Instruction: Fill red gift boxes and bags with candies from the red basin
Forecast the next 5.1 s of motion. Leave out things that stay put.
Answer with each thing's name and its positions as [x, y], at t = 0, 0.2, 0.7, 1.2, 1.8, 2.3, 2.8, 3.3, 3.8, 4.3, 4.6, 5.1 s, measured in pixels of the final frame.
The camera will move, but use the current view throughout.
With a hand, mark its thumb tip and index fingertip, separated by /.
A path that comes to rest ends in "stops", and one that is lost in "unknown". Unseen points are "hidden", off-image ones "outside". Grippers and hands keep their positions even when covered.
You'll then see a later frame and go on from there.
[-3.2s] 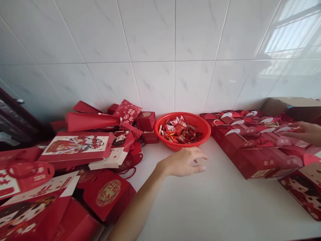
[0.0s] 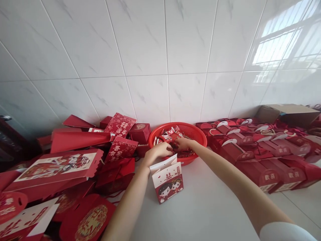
left hand: [171, 156]/[173, 156] [171, 158]/[175, 155] [174, 161]/[182, 156] unknown
right hand: [178, 153]/[173, 146] [176, 149]/[176, 142] [182, 140]/[184, 136] [186, 151]/[185, 148] [187, 159]/[183, 154] [184, 159]/[179, 154] [177, 154]/[175, 151] [180, 136]/[180, 135] [182, 139]/[182, 135] [180, 137]/[183, 137] [183, 134]/[186, 134] [183, 133]/[185, 134]

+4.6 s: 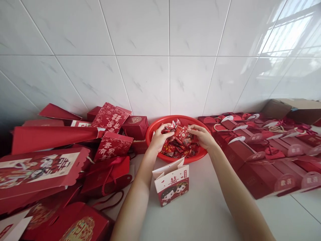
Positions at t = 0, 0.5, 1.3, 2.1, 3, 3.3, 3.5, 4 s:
handful of wrapped candies: [169, 129] [176, 132] [160, 127] [160, 129] [153, 125] [155, 126] [154, 127] [158, 126]
left hand: [176, 133]/[173, 126] [183, 135]/[181, 130] [170, 128]/[167, 125] [166, 125]/[164, 121] [158, 121]/[154, 119] [159, 122]/[155, 121] [159, 122]/[154, 121] [164, 123]/[160, 119]
right hand: [187, 130]/[189, 130] [187, 129]/[189, 130] [185, 131]/[186, 129] [178, 113]/[175, 116] [179, 132]/[183, 131] [177, 126]/[182, 128] [177, 127]/[182, 128] [194, 127]/[196, 122]

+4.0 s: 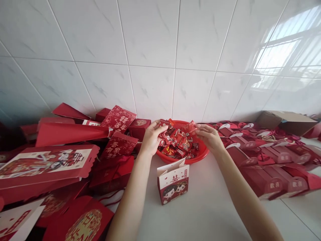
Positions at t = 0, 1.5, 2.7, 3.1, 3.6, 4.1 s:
handful of wrapped candies: [165, 129] [153, 132] [157, 136] [159, 145] [164, 148] [168, 150]
left hand: [170, 126]/[166, 123] [161, 131]/[158, 128] [166, 135]/[163, 131] [173, 148]/[175, 138] [177, 154]/[176, 144] [176, 156]/[179, 148]
right hand: [196, 131]/[197, 127] [177, 145]/[175, 143] [185, 139]/[181, 144] [180, 163]/[176, 164] [175, 168]/[178, 169] [179, 158]/[178, 158]

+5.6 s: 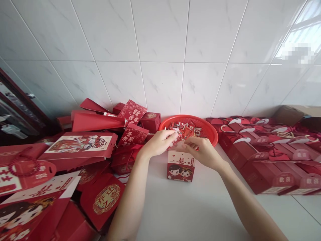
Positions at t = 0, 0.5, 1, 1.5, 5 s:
plain red gift box with slot: [97, 122] [97, 122] [97, 122] [97, 122] [90, 124]
handful of wrapped candies: [178, 139] [182, 140] [180, 145] hidden hidden
left hand: [180, 133]/[171, 142] [184, 133]/[186, 138] [174, 149]/[181, 140] [175, 148]/[181, 139] [122, 127]/[128, 119]
right hand: [182, 144]/[185, 150] [184, 139]/[187, 142] [185, 145]/[185, 146] [190, 149]/[188, 151] [194, 143]/[189, 145]

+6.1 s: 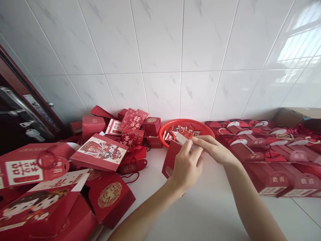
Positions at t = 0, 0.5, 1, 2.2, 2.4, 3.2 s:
plain red gift box with slot: [175, 158] [179, 163] [177, 168] [177, 172] stops
left hand: [195, 153]/[204, 151] [176, 146]/[181, 148] [178, 145]/[180, 146] [173, 133]/[172, 136] [177, 135]/[173, 130] [174, 133]/[175, 132]
right hand: [191, 138]/[198, 150] [182, 148]/[184, 154] [182, 152]/[196, 159] [184, 127]/[188, 127] [182, 130]/[185, 130] [181, 131]/[181, 129]

